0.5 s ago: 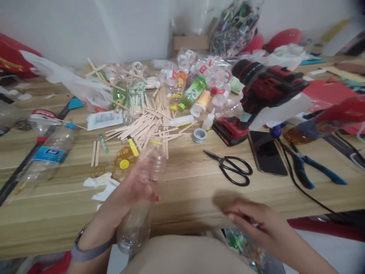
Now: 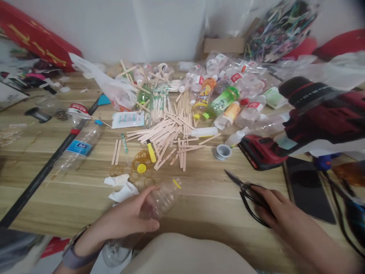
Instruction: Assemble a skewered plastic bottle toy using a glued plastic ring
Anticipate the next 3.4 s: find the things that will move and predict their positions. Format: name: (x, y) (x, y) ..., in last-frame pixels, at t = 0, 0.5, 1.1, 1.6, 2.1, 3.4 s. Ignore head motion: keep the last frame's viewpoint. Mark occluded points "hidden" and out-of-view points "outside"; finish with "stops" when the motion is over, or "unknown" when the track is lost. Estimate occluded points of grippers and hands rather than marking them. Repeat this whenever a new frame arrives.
clear plastic bottle with yellow neck ring: (159, 203) (159, 193) (149, 213) (144, 211) (148, 211) (159, 218)
black scissors: (251, 196) (235, 193) (208, 188) (200, 201) (208, 211) (212, 228)

